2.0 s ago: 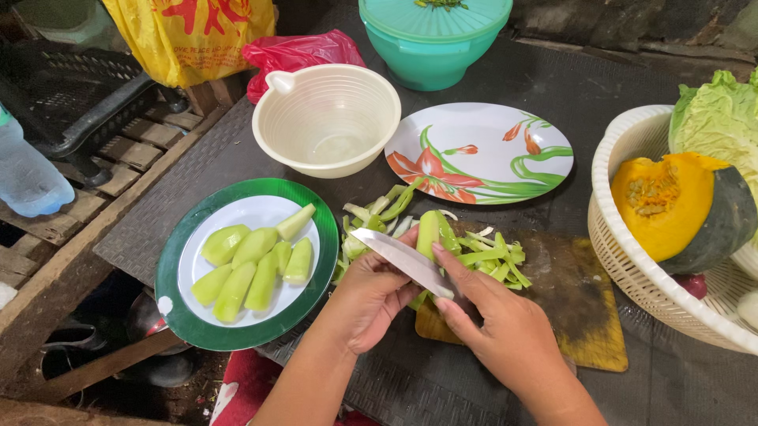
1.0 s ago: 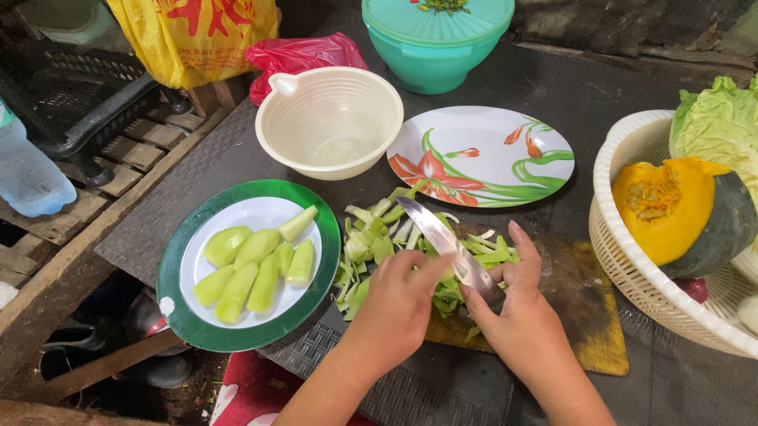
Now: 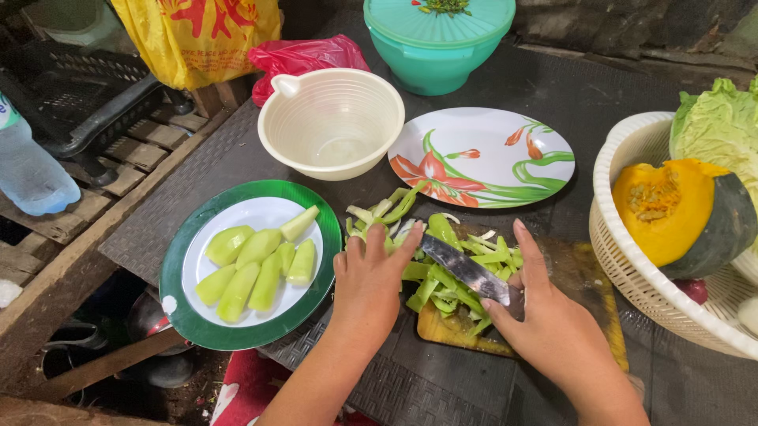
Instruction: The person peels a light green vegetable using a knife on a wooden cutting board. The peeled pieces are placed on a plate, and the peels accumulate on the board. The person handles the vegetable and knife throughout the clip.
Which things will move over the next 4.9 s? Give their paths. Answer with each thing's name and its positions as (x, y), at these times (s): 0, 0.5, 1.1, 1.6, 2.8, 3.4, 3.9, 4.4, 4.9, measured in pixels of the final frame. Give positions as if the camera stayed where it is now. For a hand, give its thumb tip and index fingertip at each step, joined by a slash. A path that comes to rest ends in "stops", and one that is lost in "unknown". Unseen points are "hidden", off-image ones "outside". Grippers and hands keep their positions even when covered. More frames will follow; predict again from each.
kitchen knife with wooden handle: (483, 280) (487, 263) (455, 279) (448, 280) (409, 271) (344, 266) (317, 261) (319, 261) (333, 257)
slender light green vegetable wedge: (391, 251) (399, 251) (377, 257) (384, 245) (322, 249) (247, 241) (257, 233) (253, 242) (250, 250)
left hand: (380, 280)/(417, 227) (400, 266)/(396, 232) (378, 267)/(411, 228) (390, 280)/(413, 227) (310, 239)/(316, 222) (248, 244)/(232, 222) (253, 241)/(239, 216) (258, 263)/(273, 222) (275, 261)/(281, 218)
right hand: (483, 303)/(525, 218) (484, 289)/(530, 217) (475, 315)/(466, 285) (466, 314)/(453, 283) (413, 312)/(415, 254) (350, 304)/(348, 244) (322, 298)/(323, 240) (326, 297)/(324, 238) (340, 295)/(338, 235)

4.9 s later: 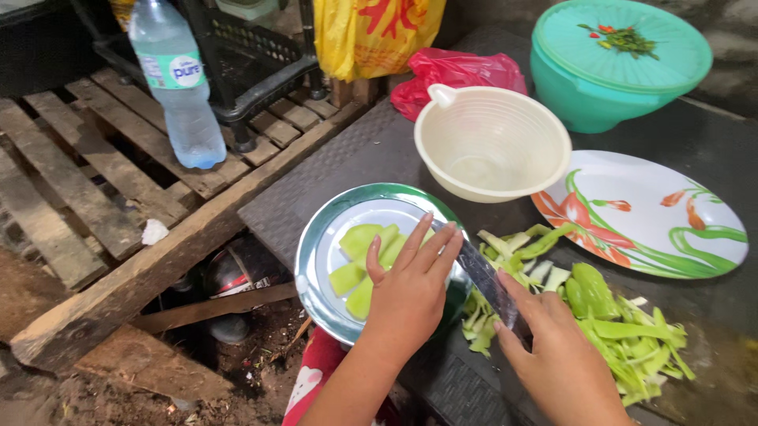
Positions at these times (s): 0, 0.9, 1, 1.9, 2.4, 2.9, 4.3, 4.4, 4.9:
kitchen knife with wooden handle: (491, 288) (660, 344) (670, 348) (710, 363) (704, 360) (698, 345) (696, 336) (691, 337) (648, 360)
thick light green vegetable wedge: (589, 292) (589, 292) (589, 292) (616, 298) (605, 307) (595, 294) (605, 295) (607, 291) (594, 295)
left hand: (432, 275)/(457, 237) (536, 306)/(574, 274) (542, 306)/(578, 274) (633, 306)/(600, 268) (618, 310)/(584, 292) (597, 284)/(593, 276) (597, 281)/(603, 272) (596, 275)/(609, 272) (595, 282)/(604, 285)
right hand: (492, 328)/(501, 267) (677, 403)/(677, 338) (688, 405)/(686, 338) (707, 397)/(742, 357) (699, 393)/(726, 368) (692, 385)/(714, 356) (702, 389)/(710, 347) (703, 390)/(712, 342) (657, 397)/(670, 334)

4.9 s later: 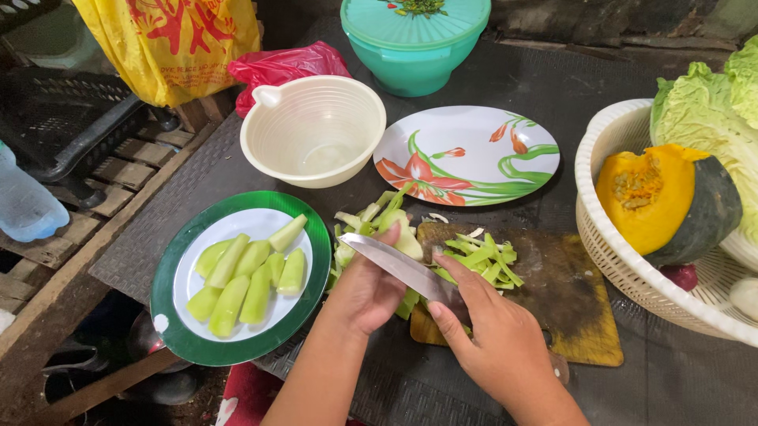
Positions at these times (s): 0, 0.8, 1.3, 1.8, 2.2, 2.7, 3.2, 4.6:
kitchen knife with wooden handle: (424, 280) (418, 282) (421, 275) (412, 270) (411, 255) (413, 260) (423, 256) (486, 260)
thick light green vegetable wedge: (403, 238) (405, 235) (410, 241) (407, 244) (421, 252) (424, 259) (432, 265) (421, 274)
left hand: (390, 228)/(407, 226) (380, 228)/(411, 221) (397, 242)/(423, 238) (391, 245)/(414, 240) (402, 243)/(421, 241) (409, 248)/(427, 245) (409, 253)/(429, 244) (397, 249)/(433, 257)
right hand: (433, 310)/(439, 251) (428, 311)/(427, 246) (428, 304)/(431, 256) (427, 300)/(430, 260) (429, 289)/(438, 250) (437, 296)/(440, 242) (440, 291)/(447, 247) (501, 249)/(443, 257)

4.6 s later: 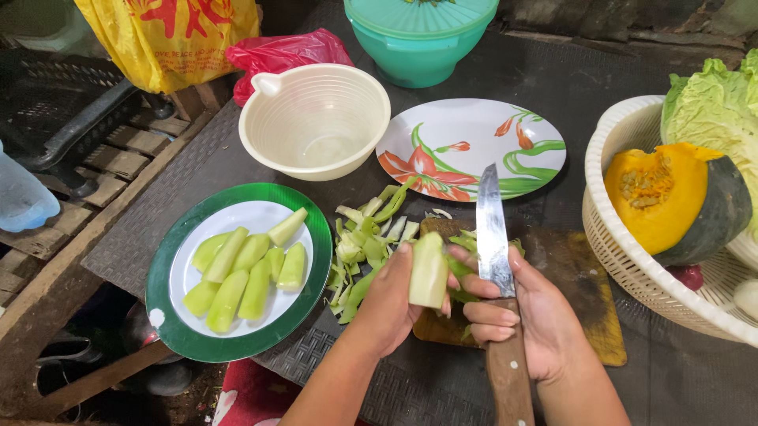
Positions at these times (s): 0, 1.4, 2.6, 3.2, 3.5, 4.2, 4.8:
kitchen knife with wooden handle: (495, 258) (422, 281) (428, 273) (429, 254) (439, 243) (477, 245) (478, 244)
thick light green vegetable wedge: (429, 271) (413, 244) (429, 259) (447, 264) (446, 283) (422, 257) (415, 248)
left hand: (404, 245)/(440, 254) (386, 233)/(415, 233) (410, 251)/(430, 261) (423, 257)/(442, 263) (423, 253)/(446, 272) (406, 245)/(434, 246) (394, 241)/(420, 230)
right hand: (510, 247)/(451, 254) (426, 306)/(430, 238) (432, 298)/(444, 238) (437, 279)/(458, 256) (453, 273)/(467, 273) (494, 271)/(476, 250) (478, 267)/(511, 230)

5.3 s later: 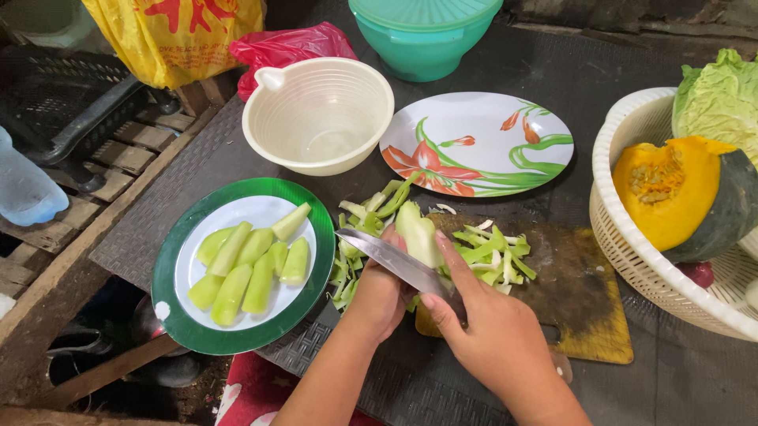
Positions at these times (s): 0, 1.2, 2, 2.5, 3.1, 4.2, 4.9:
kitchen knife with wooden handle: (420, 276) (426, 276) (423, 259) (419, 261) (447, 230) (421, 269) (414, 265)
thick light green vegetable wedge: (418, 238) (418, 241) (420, 244) (421, 253) (456, 288) (408, 233) (406, 234)
left hand: (394, 232)/(419, 224) (400, 237)/(424, 226) (411, 252)/(423, 242) (409, 252)/(426, 250) (438, 270)/(464, 274) (388, 224)/(409, 221) (391, 227)/(408, 211)
right hand: (426, 302)/(440, 231) (432, 299)/(433, 231) (431, 281)/(437, 245) (433, 284)/(433, 232) (463, 259)/(466, 226) (425, 296)/(435, 236) (421, 293)/(430, 237)

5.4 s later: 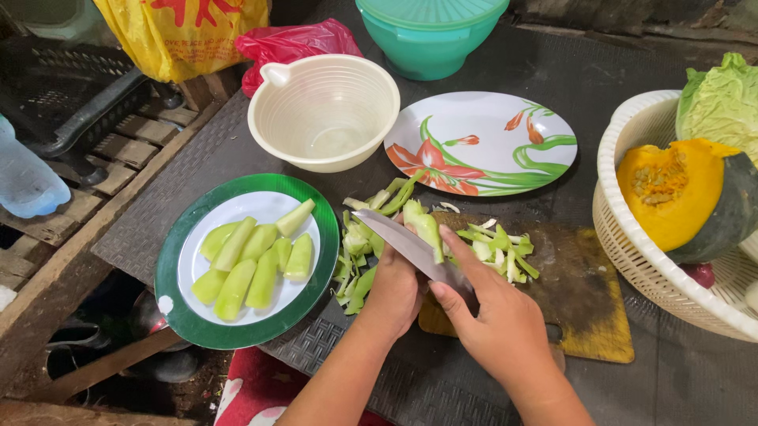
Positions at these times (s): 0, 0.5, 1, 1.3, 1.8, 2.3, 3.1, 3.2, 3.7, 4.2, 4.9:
kitchen knife with wooden handle: (426, 259) (430, 255) (435, 242) (450, 236) (453, 245) (426, 269) (439, 245) (440, 240) (477, 225) (435, 265) (444, 241)
thick light green vegetable wedge: (423, 233) (435, 241) (444, 242) (451, 253) (431, 263) (435, 252) (455, 243) (457, 241) (440, 257) (438, 251) (459, 262)
left hand: (408, 229)/(420, 211) (419, 242)/(426, 219) (430, 245)/(440, 229) (441, 248)/(447, 222) (423, 241)/(447, 237) (420, 230)/(430, 256) (432, 242)/(451, 245) (432, 246)/(455, 243) (417, 229)/(451, 240) (419, 222)/(440, 239) (430, 242)/(457, 246)
right hand: (434, 291)/(447, 233) (440, 287)/(454, 232) (447, 274)/(464, 241) (461, 266)/(474, 245) (476, 268)/(452, 270) (436, 293)/(455, 222) (444, 273)/(469, 227) (446, 269)/(470, 224) (482, 252)/(520, 203) (443, 289)/(455, 220) (450, 264)/(474, 229)

